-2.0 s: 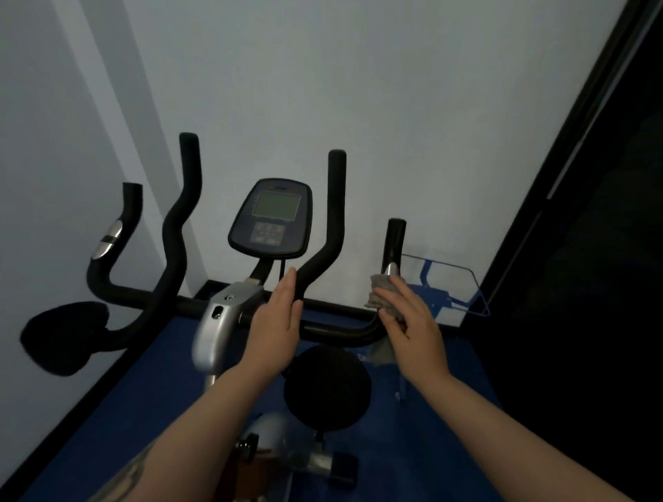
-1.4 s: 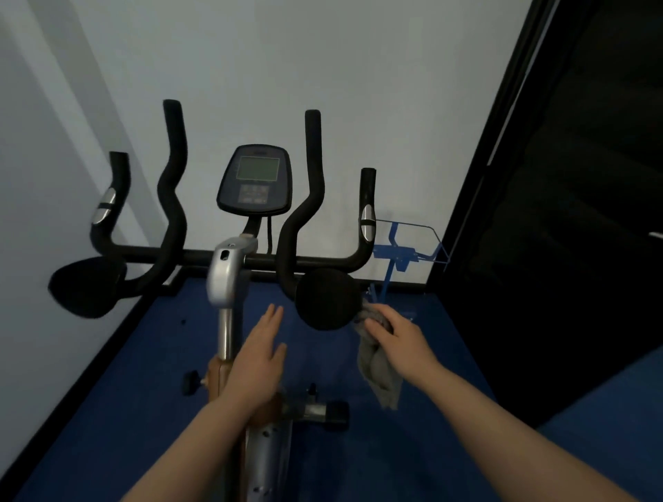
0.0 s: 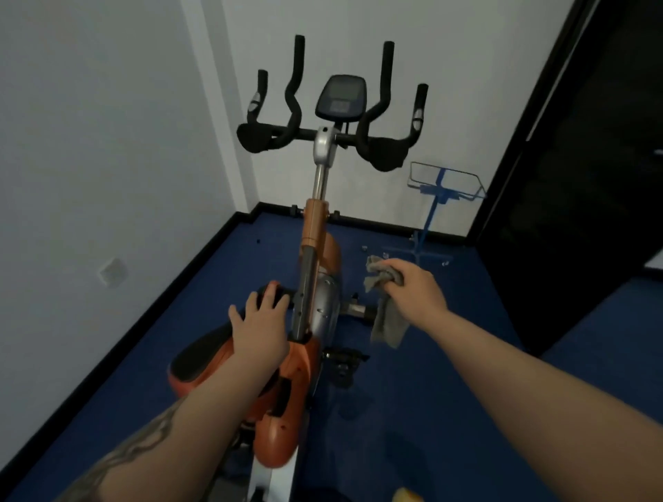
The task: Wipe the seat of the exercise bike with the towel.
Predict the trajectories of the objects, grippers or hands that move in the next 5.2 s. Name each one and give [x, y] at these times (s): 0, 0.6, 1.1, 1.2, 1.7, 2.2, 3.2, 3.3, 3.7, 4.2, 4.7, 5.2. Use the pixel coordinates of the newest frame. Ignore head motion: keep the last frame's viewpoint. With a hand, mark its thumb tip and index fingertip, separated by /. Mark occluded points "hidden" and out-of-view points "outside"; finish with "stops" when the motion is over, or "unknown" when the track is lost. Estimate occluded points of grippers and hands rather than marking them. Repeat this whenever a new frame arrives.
gray towel: [386, 302] [371, 357] [372, 376] [368, 373] [325, 299] [282, 322] [250, 342] [244, 353] [238, 359] [251, 384] [231, 354] [233, 346]
left hand: [280, 327]/[285, 288] [263, 359]/[264, 312] [286, 370]/[283, 323] [281, 366]/[277, 321] [234, 305]/[228, 264] [216, 316]/[220, 279] [213, 332]/[213, 310] [209, 344]/[212, 321] [205, 348]/[210, 323] [216, 333]/[220, 326] [197, 325]/[221, 325] [189, 325]/[209, 329]
right hand: [384, 278]/[375, 264] [367, 326]/[358, 306] [361, 346]/[350, 327] [357, 344]/[346, 327] [321, 278]/[318, 258] [284, 299]/[289, 284] [239, 337]/[248, 321] [226, 363]/[239, 345] [229, 370]/[236, 340] [249, 377]/[268, 360] [215, 359]/[235, 344] [220, 352]/[234, 335]

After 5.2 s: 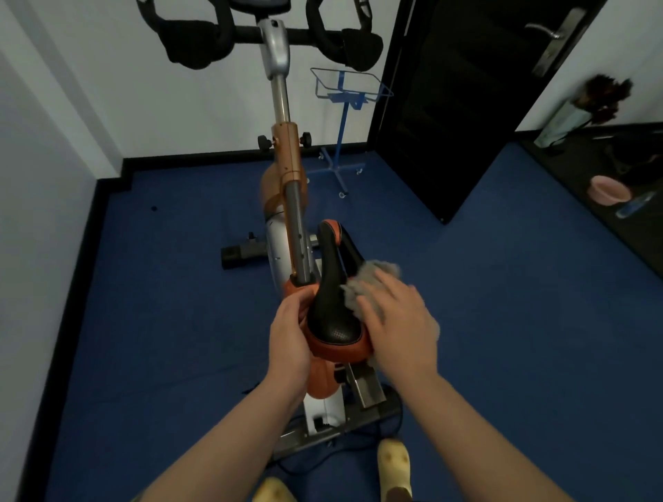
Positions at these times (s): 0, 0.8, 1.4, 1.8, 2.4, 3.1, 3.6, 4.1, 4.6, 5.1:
gray towel: [369, 290] [396, 309] [364, 301] [369, 317] [350, 311] [363, 303] [379, 303] [374, 299] [351, 287] [336, 261]
left hand: [300, 295]/[320, 289] [323, 286]/[324, 285] [296, 332]/[306, 313] [306, 335]/[308, 315] [294, 346]/[313, 326] [317, 291]/[330, 282] [332, 278]/[329, 270] [314, 290]/[324, 282] [327, 298]/[322, 285] [324, 299]/[320, 288]
right hand: [362, 300]/[357, 281] [394, 270]/[382, 270] [365, 319]/[341, 297] [382, 340]/[353, 317] [342, 321]/[312, 309] [359, 309]/[354, 279] [381, 298]/[378, 273] [368, 282]/[359, 258] [337, 259]/[347, 236] [325, 232]/[326, 213]

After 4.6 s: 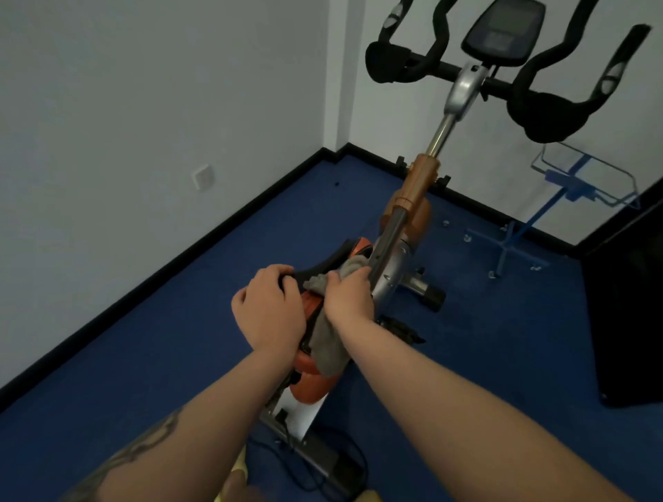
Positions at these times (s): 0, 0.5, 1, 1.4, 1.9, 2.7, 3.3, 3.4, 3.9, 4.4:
gray towel: [331, 301] [343, 274] [325, 282] [311, 286] [282, 290] [273, 298] [300, 294] [312, 280] [310, 306] [319, 326]
left hand: [283, 276]/[293, 268] [280, 275]/[288, 266] [268, 281]/[279, 274] [268, 291]/[261, 279] [221, 295]/[242, 282] [273, 324]/[248, 305] [243, 285]/[252, 275] [261, 276]/[271, 266] [288, 268]/[299, 263] [286, 270]/[295, 266]
right hand: [335, 268]/[371, 264] [348, 243]/[372, 234] [298, 262]/[294, 275] [279, 267]/[271, 279] [252, 274]/[246, 286] [237, 291]/[239, 304] [280, 281]/[266, 271] [302, 260]/[297, 258] [290, 317]/[331, 287] [314, 309]/[352, 287]

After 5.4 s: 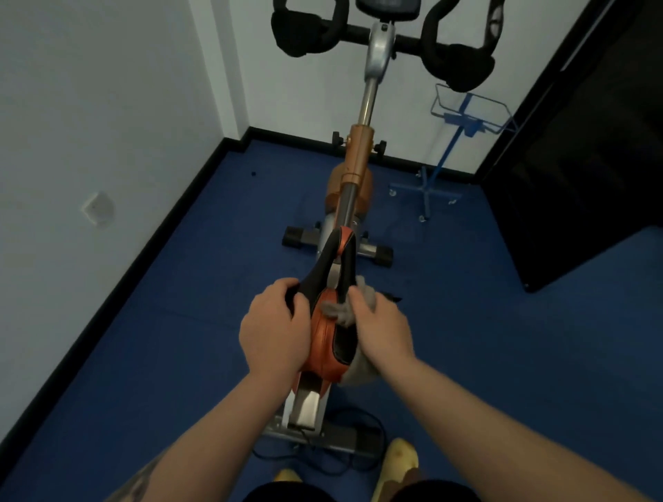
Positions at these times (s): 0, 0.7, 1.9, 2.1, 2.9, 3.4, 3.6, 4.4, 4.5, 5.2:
gray towel: [358, 322] [340, 267] [318, 294] [337, 314] [306, 329] [294, 329] [301, 323] [348, 352] [349, 347] [341, 322]
left hand: [295, 290]/[298, 279] [288, 290]/[294, 281] [315, 367]/[273, 364] [298, 362]/[264, 355] [222, 377]/[253, 358] [209, 368]/[227, 356] [226, 347]/[243, 336] [295, 289]/[299, 279] [299, 290]/[301, 279] [290, 275]/[304, 287]
right hand: [353, 285]/[348, 304] [332, 236]/[346, 223] [301, 278]/[276, 277] [331, 332]/[291, 323] [301, 369]/[272, 362] [267, 361]/[266, 356] [266, 333]/[259, 325] [346, 339]/[362, 306] [353, 330]/[364, 305] [330, 324]/[334, 294]

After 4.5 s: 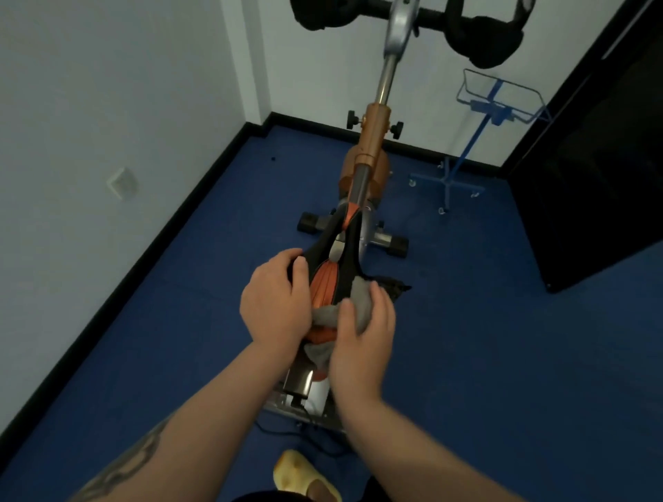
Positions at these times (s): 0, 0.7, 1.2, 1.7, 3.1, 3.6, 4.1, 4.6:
gray towel: [343, 316] [337, 291] [324, 286] [321, 280] [341, 297] [340, 267] [329, 240] [334, 235]
left hand: [297, 256]/[301, 248] [291, 244]/[305, 257] [267, 248]/[286, 250] [253, 255]/[276, 254] [307, 248]/[309, 258] [298, 245]/[308, 251] [291, 249]/[304, 251] [284, 251]/[301, 253]
right hand: [347, 298]/[362, 277] [325, 291]/[333, 264] [315, 281]/[331, 250] [310, 267]/[329, 234] [339, 283]/[357, 264] [333, 246]/[362, 227] [318, 238]/[315, 235] [325, 245]/[304, 231]

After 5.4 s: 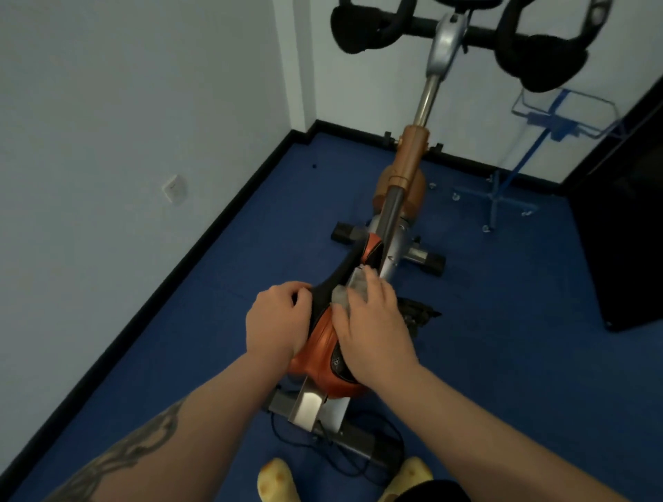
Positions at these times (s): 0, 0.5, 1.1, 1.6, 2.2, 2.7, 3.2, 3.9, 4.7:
gray towel: [354, 291] [356, 312] [344, 293] [348, 278] [349, 274] [338, 308] [346, 329] [358, 294] [347, 265]
left hand: [299, 288]/[313, 287] [299, 282]/[310, 296] [308, 276]/[308, 302] [309, 275]/[308, 302] [309, 284]/[313, 295] [316, 292]/[329, 277] [314, 290]/[328, 275] [299, 286]/[312, 284] [269, 327]/[260, 316]
right hand: [336, 301]/[344, 287] [324, 302]/[316, 293] [339, 293]/[346, 278] [348, 279]/[353, 288] [350, 274]/[355, 289] [346, 328]/[353, 285] [343, 347]/[357, 313] [357, 299]/[364, 285] [321, 262]/[333, 275]

